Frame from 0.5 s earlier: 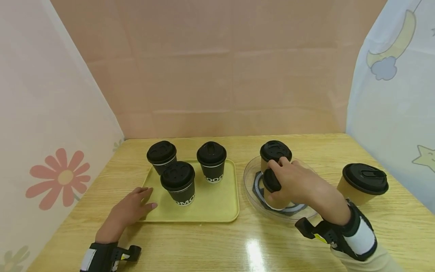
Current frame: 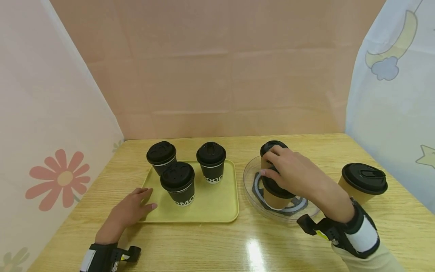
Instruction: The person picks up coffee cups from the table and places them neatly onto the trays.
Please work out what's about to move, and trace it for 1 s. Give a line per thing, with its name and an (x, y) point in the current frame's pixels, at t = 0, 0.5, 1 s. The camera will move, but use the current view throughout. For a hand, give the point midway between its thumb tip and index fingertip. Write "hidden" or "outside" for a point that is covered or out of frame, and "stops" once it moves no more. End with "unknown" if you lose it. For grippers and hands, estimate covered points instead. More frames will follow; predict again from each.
left hand: (156, 200) (155, 199) (140, 186)
right hand: (265, 172) (275, 173) (284, 156)

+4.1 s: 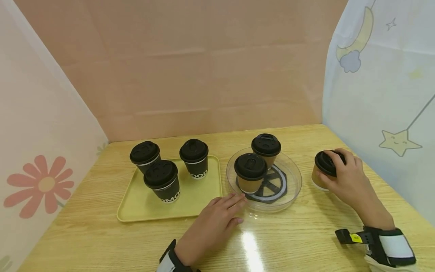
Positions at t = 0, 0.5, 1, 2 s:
brown paper coffee cup with black lid: (327, 170) (327, 170) (326, 170) (339, 155)
left hand: (249, 213) (241, 202) (246, 211) (239, 205)
right hand: (330, 164) (329, 164) (327, 164) (341, 152)

